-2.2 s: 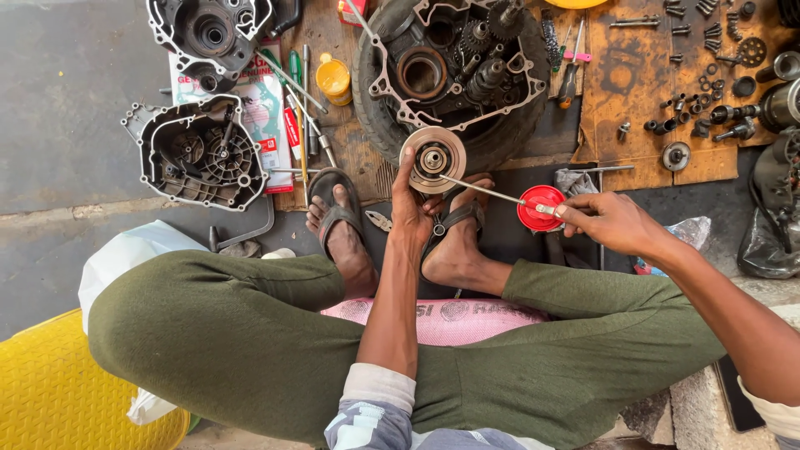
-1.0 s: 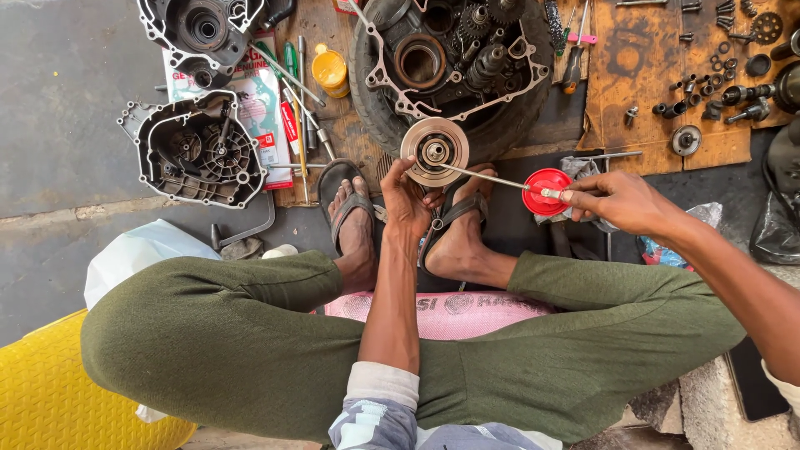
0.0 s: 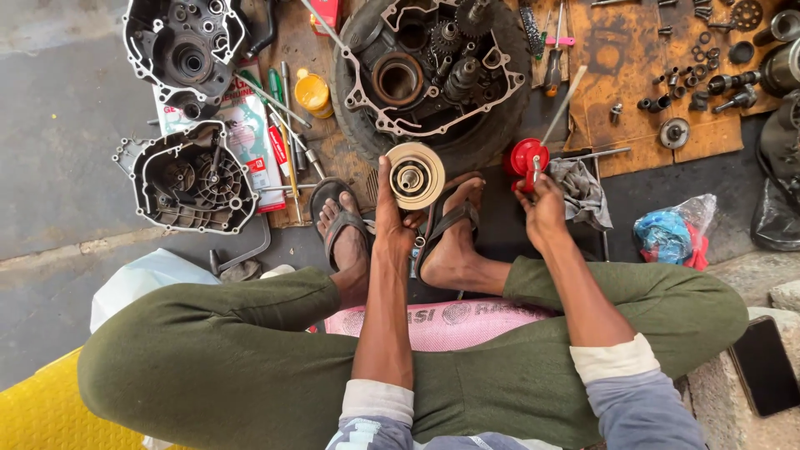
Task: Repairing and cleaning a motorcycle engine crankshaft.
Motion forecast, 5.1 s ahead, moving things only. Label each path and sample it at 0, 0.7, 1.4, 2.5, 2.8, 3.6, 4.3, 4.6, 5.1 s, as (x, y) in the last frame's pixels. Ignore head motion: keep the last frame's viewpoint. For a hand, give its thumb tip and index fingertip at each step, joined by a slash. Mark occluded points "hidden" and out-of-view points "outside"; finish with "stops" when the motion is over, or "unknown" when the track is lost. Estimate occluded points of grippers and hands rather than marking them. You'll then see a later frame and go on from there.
metal crankshaft with bearings: (412, 176) (469, 208) (446, 205) (421, 155) (428, 152) stops
red oil can with long spout: (528, 160) (532, 150) (532, 150) (532, 150) (532, 150) (534, 147) (526, 198) (539, 190) (540, 185)
left hand: (380, 160)/(412, 180) (483, 235)/(464, 185) (467, 239)/(429, 175) (456, 161)/(395, 139) (461, 161)/(397, 136) (452, 174)/(407, 123) (400, 144)/(401, 127) (402, 154)/(399, 125) (399, 142)/(399, 127)
right hand: (540, 177)/(532, 174) (519, 203)/(450, 213) (467, 247)/(432, 174) (447, 189)/(453, 153) (544, 179)/(558, 175) (536, 163)/(522, 169) (542, 213)/(539, 232) (546, 204)/(544, 208) (551, 197)/(551, 208)

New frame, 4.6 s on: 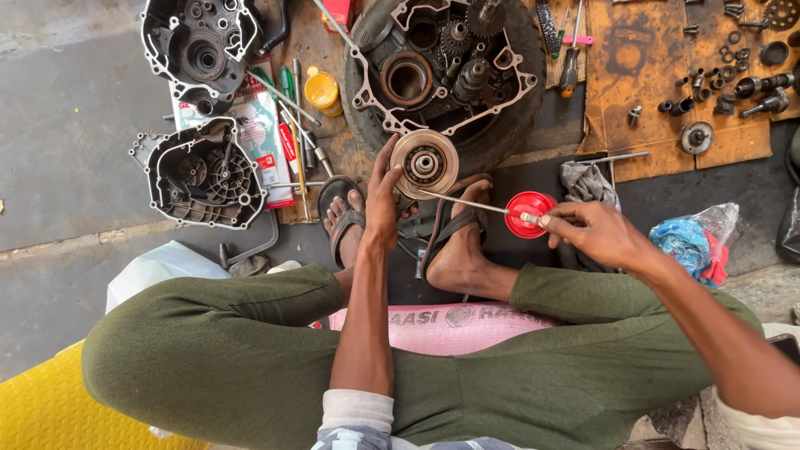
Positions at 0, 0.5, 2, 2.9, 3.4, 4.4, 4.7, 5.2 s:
red oil can with long spout: (530, 215) (530, 211) (549, 186) (551, 194) (554, 188) (558, 178) stops
right hand: (544, 222)/(543, 224) (548, 216)/(549, 225) (564, 196)/(569, 192) (570, 193)/(583, 209) (570, 187)/(577, 194) (569, 178)/(579, 176) stops

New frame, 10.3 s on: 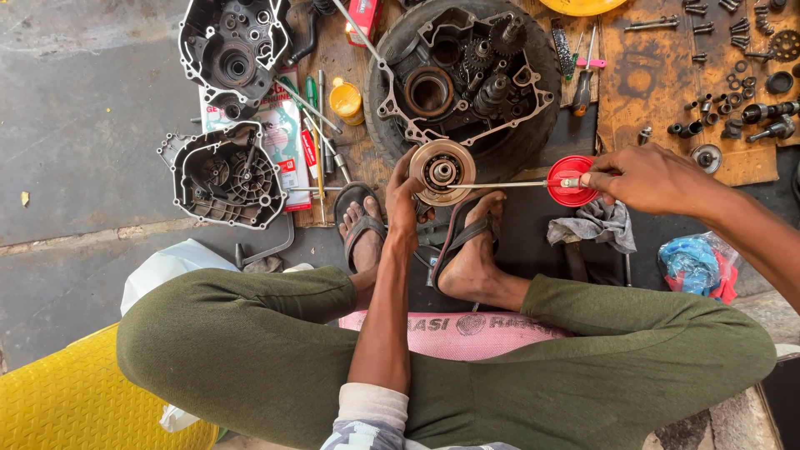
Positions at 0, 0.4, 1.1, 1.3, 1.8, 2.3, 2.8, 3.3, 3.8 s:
metal crankshaft with bearings: (442, 172) (443, 172) (444, 173) (444, 173) (441, 169) (422, 173) (431, 187) (432, 178) (456, 178)
red oil can with long spout: (572, 181) (572, 182) (572, 184) (571, 185) (577, 203) (563, 211) (576, 209) (524, 295) (544, 275)
left hand: (418, 184)/(415, 148) (418, 183)/(417, 148) (420, 183)/(419, 149) (424, 182)/(418, 149) (462, 169)/(415, 152) (421, 155)/(400, 162) (394, 174)/(426, 183) (417, 174)/(461, 173) (457, 163)/(485, 179)
right hand: (586, 182)/(595, 183) (583, 183)/(593, 184) (585, 182)/(592, 183) (583, 183)/(590, 183) (615, 194)/(607, 218) (605, 213)/(588, 224) (623, 220)/(597, 229) (580, 329)/(552, 318) (578, 304)/(560, 294)

